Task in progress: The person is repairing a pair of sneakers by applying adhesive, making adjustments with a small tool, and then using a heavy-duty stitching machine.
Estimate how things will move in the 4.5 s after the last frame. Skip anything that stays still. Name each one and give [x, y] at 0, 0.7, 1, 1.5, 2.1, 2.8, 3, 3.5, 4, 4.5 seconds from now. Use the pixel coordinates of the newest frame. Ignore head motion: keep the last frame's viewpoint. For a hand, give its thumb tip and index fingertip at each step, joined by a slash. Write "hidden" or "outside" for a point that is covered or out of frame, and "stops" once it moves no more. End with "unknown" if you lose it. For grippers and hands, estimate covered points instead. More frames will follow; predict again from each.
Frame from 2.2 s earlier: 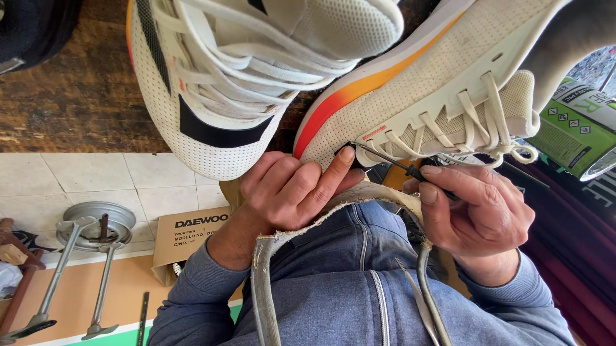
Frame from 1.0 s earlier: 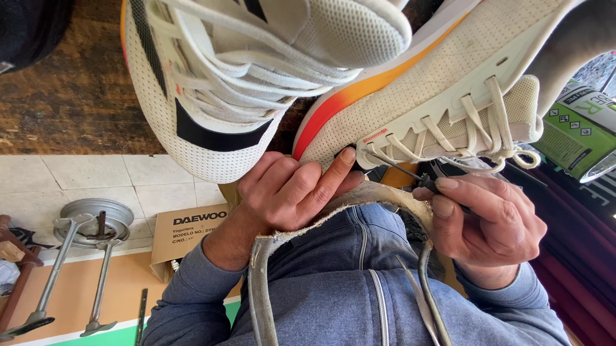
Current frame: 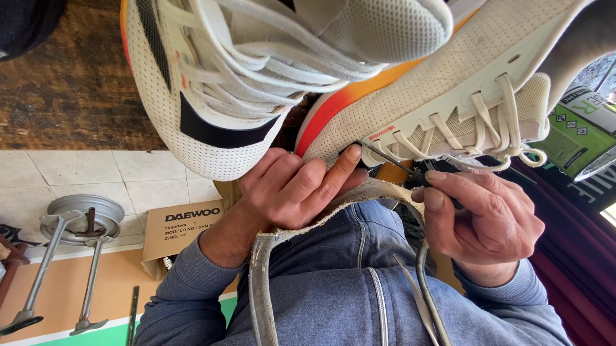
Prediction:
white sneaker with orange-red sole and black patch: [446, 86] [447, 86] [446, 86] [446, 85] [441, 93] [444, 109] [439, 112] [413, 123] [426, 117] [413, 108]
small black-handled screwdriver: [416, 174] [416, 173] [417, 174] [432, 186] [465, 189] [473, 192] [483, 200] [494, 213] [506, 214] [500, 212]
left hand: [366, 178]/[356, 149] [367, 176]/[356, 150] [367, 177]/[356, 148] [366, 175]/[356, 147] [365, 172]/[359, 140] [375, 179]/[358, 135] [386, 186]/[357, 137] [388, 163]/[361, 142] [385, 169]/[368, 151] [373, 156]/[360, 141]
right hand: [438, 182]/[436, 175] [440, 180]/[438, 174] [442, 182]/[439, 175] [462, 199]/[459, 182] [493, 209]/[492, 189] [506, 213]/[499, 192] [510, 213]/[502, 197] [517, 220]/[503, 205] [525, 219]/[512, 207] [516, 215]/[506, 207]

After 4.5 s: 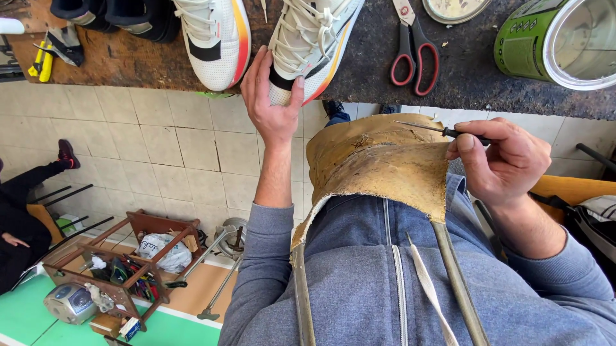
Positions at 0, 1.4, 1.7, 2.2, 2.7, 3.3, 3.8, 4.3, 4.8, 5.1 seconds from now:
white sneaker with orange-red sole and black patch: [310, 34] [309, 38] [306, 37] [309, 36] [308, 36] [308, 35] [307, 37] [306, 39] [302, 45] [305, 47]
small black-handled screwdriver: [448, 132] [445, 129] [449, 128] [453, 125] [448, 121] [451, 121] [456, 123] [423, 108] [412, 122] [407, 129]
right hand: [465, 130]/[460, 128] [462, 128]/[458, 123] [466, 127]/[463, 122] [470, 123]/[467, 120] [465, 120]/[462, 115] [467, 120]/[463, 116] [472, 121]/[468, 117] [413, 112]/[411, 112] [327, 133]/[345, 130] [340, 136]/[361, 129]

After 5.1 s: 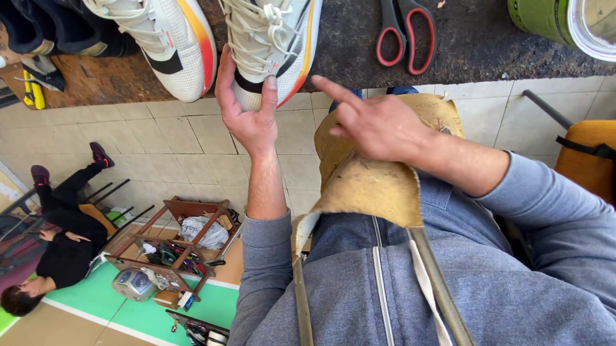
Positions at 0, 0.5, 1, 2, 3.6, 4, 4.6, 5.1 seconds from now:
white sneaker with orange-red sole and black patch: [269, 37] [273, 47] [270, 46] [273, 41] [276, 19] [267, 7] stops
small black-handled screwdriver: [400, 121] [394, 131] [392, 132] [412, 124] hidden hidden hidden hidden
left hand: [268, 77]/[229, 57] [266, 91]/[226, 65] [268, 79]/[228, 62] [270, 79]/[231, 61] [264, 79]/[231, 61] [263, 76]/[224, 57] [265, 74]/[226, 54] [267, 73]/[231, 52]
right hand: [329, 131]/[351, 121] [384, 146]/[395, 125] [379, 145]/[389, 127] [411, 134]/[415, 118] unknown

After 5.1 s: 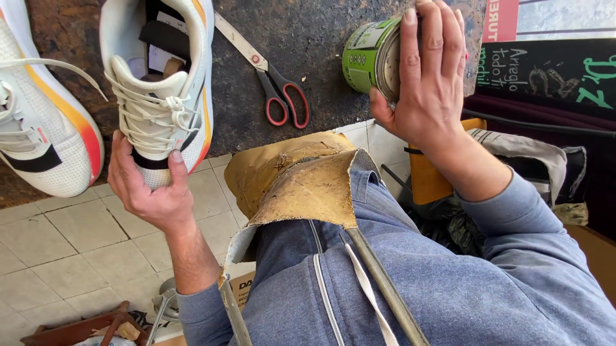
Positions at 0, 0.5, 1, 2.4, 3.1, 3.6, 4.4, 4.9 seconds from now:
white sneaker with orange-red sole and black patch: [159, 94] [162, 93] [164, 74] [165, 109] [154, 128] [161, 122] [166, 120] [166, 118]
round metal can lid: [404, 60] [421, 59] stops
left hand: [172, 150]/[127, 139] [173, 150]/[125, 139] [175, 148]/[130, 137] [330, 177]/[322, 148] [173, 163]/[131, 147] [174, 153]/[137, 145] [180, 149]/[136, 143] [179, 152]/[137, 141]
right hand: [371, 86]/[409, 17] [476, 22]/outside [452, 19]/[427, 5] [460, 95]/[502, 43] [276, 196]/[263, 168] [287, 189]/[273, 168] [293, 186]/[280, 168] [294, 177]/[281, 166]

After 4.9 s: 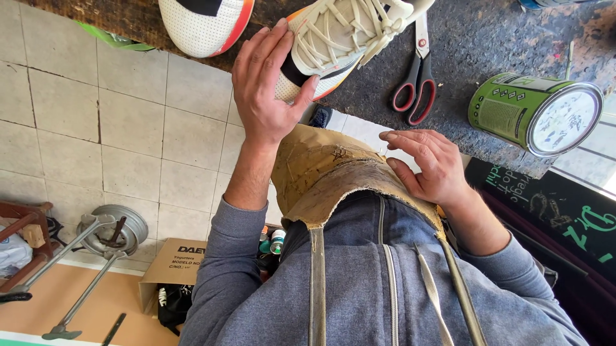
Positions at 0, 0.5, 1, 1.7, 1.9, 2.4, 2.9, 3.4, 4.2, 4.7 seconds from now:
white sneaker with orange-red sole and black patch: [205, 19] [205, 19] [205, 19] [205, 19] [205, 19] [205, 19] [205, 19] [205, 19] [205, 19] outside
left hand: [314, 72]/[290, 36] [310, 87]/[268, 35] [316, 72]/[290, 35] [310, 76]/[285, 37] [312, 73]/[289, 39] [316, 74]/[289, 36] [313, 71]/[289, 40] [313, 81]/[283, 41] [304, 87]/[259, 43] [224, 7]/outside
right hand: [390, 158]/[389, 141] [393, 158]/[388, 141] [396, 159]/[391, 143] [393, 159]/[387, 143] [393, 158]/[389, 143] [393, 158]/[389, 142] [393, 157]/[389, 140] [388, 156]/[383, 138] [367, 151]/[364, 136] [298, 92]/[307, 60]

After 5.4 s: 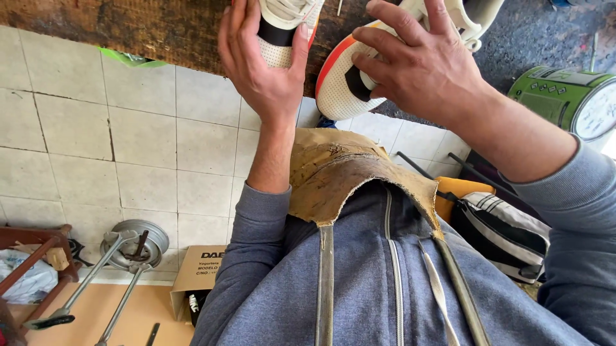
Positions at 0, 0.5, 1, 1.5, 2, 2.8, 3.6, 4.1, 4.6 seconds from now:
white sneaker with orange-red sole and black patch: [399, 43] [400, 42] [392, 49] [392, 53] [392, 53] [393, 47] [401, 54] [395, 53] [398, 47]
right hand: [375, 89]/[357, 54] [374, 77]/[359, 57] [372, 84]/[359, 56] [377, 90]/[360, 55] [368, 93]/[359, 57] [383, 95]/[350, 51] [372, 61]/[362, 57] [370, 74]/[356, 59] [373, 89]/[352, 55]

